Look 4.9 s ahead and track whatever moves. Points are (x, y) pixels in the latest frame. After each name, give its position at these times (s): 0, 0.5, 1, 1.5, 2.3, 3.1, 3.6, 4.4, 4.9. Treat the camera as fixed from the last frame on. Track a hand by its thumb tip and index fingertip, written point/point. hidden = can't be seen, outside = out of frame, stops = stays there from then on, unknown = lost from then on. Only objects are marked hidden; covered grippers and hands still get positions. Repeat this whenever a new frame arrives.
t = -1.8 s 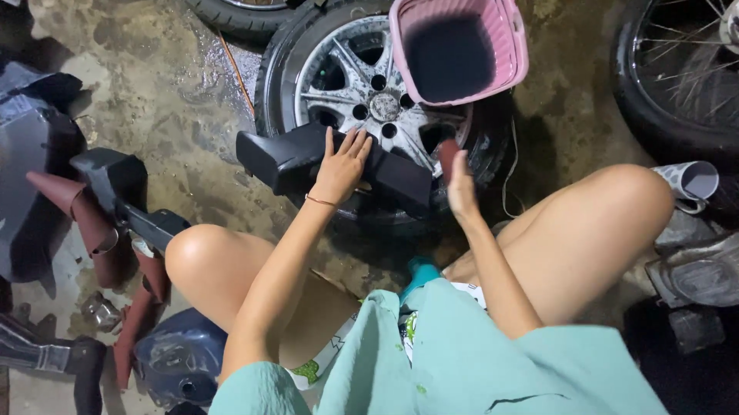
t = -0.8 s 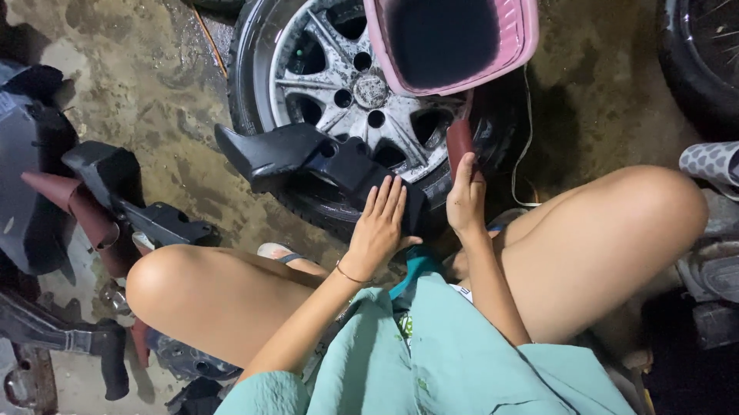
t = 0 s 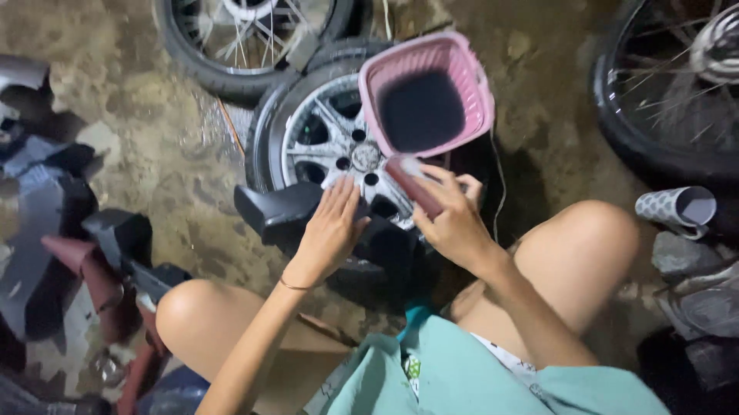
reddish-brown sandpaper piece: (413, 184) (382, 186) (379, 176) (408, 108) (427, 112) (428, 112) (399, 191) (383, 215) (394, 216)
black angular plastic motorcycle part: (318, 217) (307, 217) (307, 217) (307, 217) (302, 216) (304, 221) (300, 209) stops
left hand: (370, 219)/(359, 186) (359, 176)/(356, 165) (349, 171)/(345, 162) (350, 177)/(326, 149) (341, 224)/(335, 193) (334, 237)/(326, 193) (335, 226)/(335, 192) stops
right hand: (411, 205)/(409, 182) (392, 199)/(368, 193) (420, 146)/(398, 144) (421, 118)/(421, 97) (449, 109)/(438, 96) (462, 110)/(438, 99) (429, 183)/(404, 169) (408, 197)/(390, 199) (424, 202)/(404, 195)

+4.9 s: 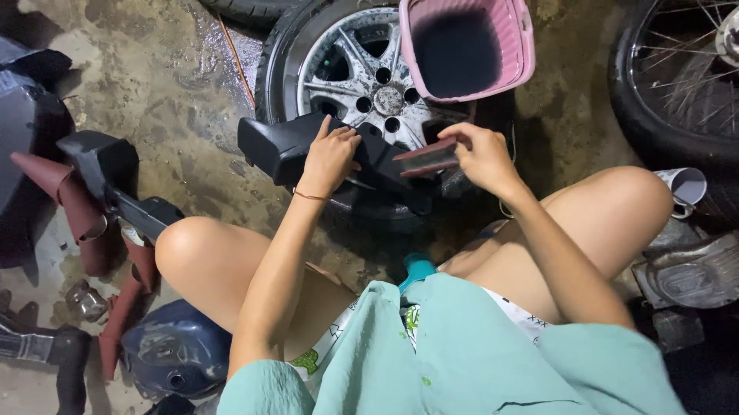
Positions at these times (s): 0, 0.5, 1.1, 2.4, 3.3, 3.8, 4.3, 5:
reddish-brown sandpaper piece: (427, 158) (415, 176) (415, 163) (411, 146) (412, 146) (404, 171) (404, 175) (408, 157)
left hand: (357, 171)/(358, 140) (362, 167)/(369, 139) (393, 156)/(397, 150) (394, 150)/(392, 145) (401, 154)/(401, 149) (379, 184)/(380, 131) (381, 182)/(378, 134) (377, 190)/(378, 135)
right hand: (461, 146)/(440, 136) (435, 164)/(428, 146) (431, 147)/(432, 123) (433, 161)/(419, 125) (410, 173)/(407, 139) (371, 207)/(392, 164) (366, 227)/(393, 169) (369, 199)/(400, 143)

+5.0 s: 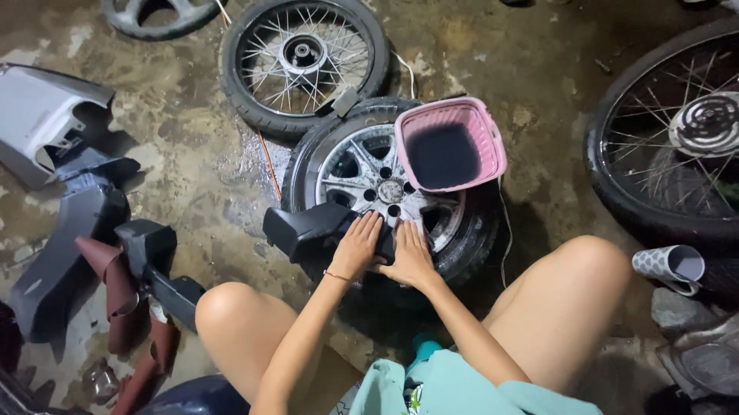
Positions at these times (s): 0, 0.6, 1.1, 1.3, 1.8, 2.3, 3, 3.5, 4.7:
reddish-brown sandpaper piece: (408, 236) (408, 237) (408, 250) (410, 237) (416, 239) (422, 239) (412, 260) (404, 247) (397, 243)
left hand: (382, 267)/(381, 218) (380, 266)/(381, 217) (383, 268)/(378, 219) (383, 268)/(380, 219) (381, 266)/(378, 217) (383, 267)/(379, 217) (381, 267)/(379, 216) (380, 250)/(378, 217) (378, 249)/(376, 216)
right hand: (373, 274)/(400, 225) (376, 273)/(400, 224) (371, 294)/(403, 240) (373, 274)/(403, 227) (381, 251)/(407, 228) (398, 240)/(414, 225) (381, 273)/(401, 247) (373, 255)/(398, 236) (371, 254)/(390, 232)

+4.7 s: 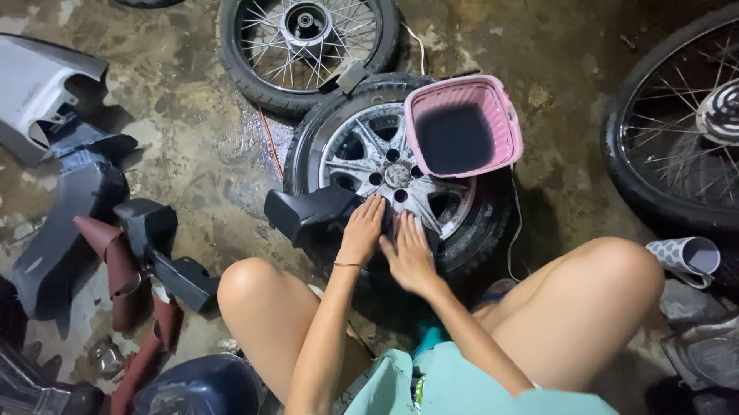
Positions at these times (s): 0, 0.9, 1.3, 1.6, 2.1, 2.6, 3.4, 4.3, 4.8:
reddish-brown sandpaper piece: (406, 229) (410, 237) (413, 222) (411, 238) (421, 247) (430, 237) (428, 245) (424, 215) (428, 236)
left hand: (385, 234)/(384, 200) (384, 241)/(383, 201) (386, 252)/(384, 200) (385, 252)/(384, 200) (389, 254)/(384, 199) (393, 253)/(384, 199) (390, 253)/(385, 198) (392, 245)/(385, 197) (390, 235)/(385, 197)
right hand: (378, 241)/(399, 218) (382, 251)/(400, 224) (384, 227)/(406, 211) (383, 255)/(402, 224) (389, 261)/(412, 233) (404, 242)/(425, 228) (397, 255)/(420, 230) (394, 217)/(416, 200) (410, 239)/(421, 221)

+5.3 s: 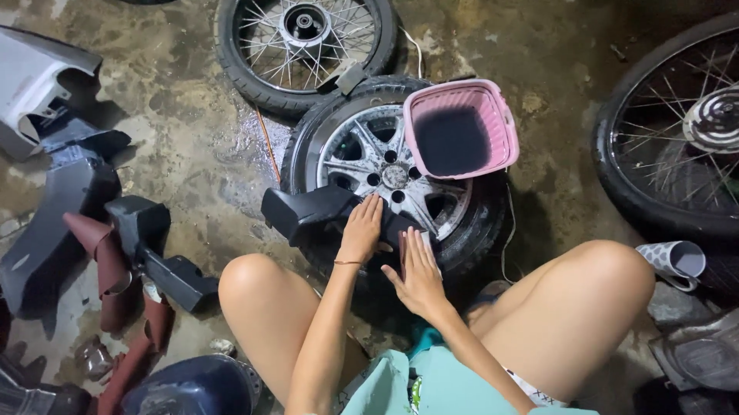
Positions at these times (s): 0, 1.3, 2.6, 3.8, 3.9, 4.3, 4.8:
reddish-brown sandpaper piece: (416, 248) (400, 244) (409, 226) (412, 218) (414, 219) (413, 249) (416, 238)
left hand: (378, 222)/(385, 199) (383, 228)/(384, 202) (384, 251)/(383, 202) (387, 254)/(382, 201) (386, 254)/(383, 201) (387, 256)/(382, 201) (383, 250)/(382, 201)
right hand: (382, 267)/(406, 234) (370, 263)/(387, 231) (378, 223)/(402, 213) (384, 219)/(406, 204) (384, 222)/(407, 204) (380, 272)/(405, 236) (384, 251)/(410, 225)

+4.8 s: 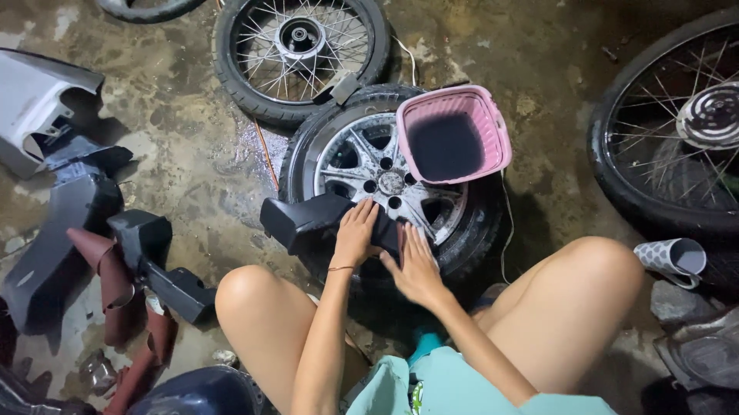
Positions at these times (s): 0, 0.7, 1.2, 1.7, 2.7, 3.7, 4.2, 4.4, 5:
reddish-brown sandpaper piece: (411, 241) (417, 243) (435, 233) (425, 244) (413, 234) (395, 250) (395, 248) (400, 235) (392, 240)
left hand: (380, 254)/(377, 206) (384, 259)/(377, 206) (386, 260)/(377, 206) (383, 259)/(377, 205) (378, 251)/(377, 206) (377, 247)/(377, 205) (377, 250)/(377, 204) (375, 254)/(377, 205) (375, 237)/(378, 206)
right hand: (379, 254)/(405, 228) (385, 254)/(410, 230) (409, 235)/(429, 220) (393, 250)/(420, 229) (375, 250)/(408, 222) (362, 271)/(382, 239) (362, 268)/(386, 236) (369, 245)/(396, 222) (354, 244)/(390, 236)

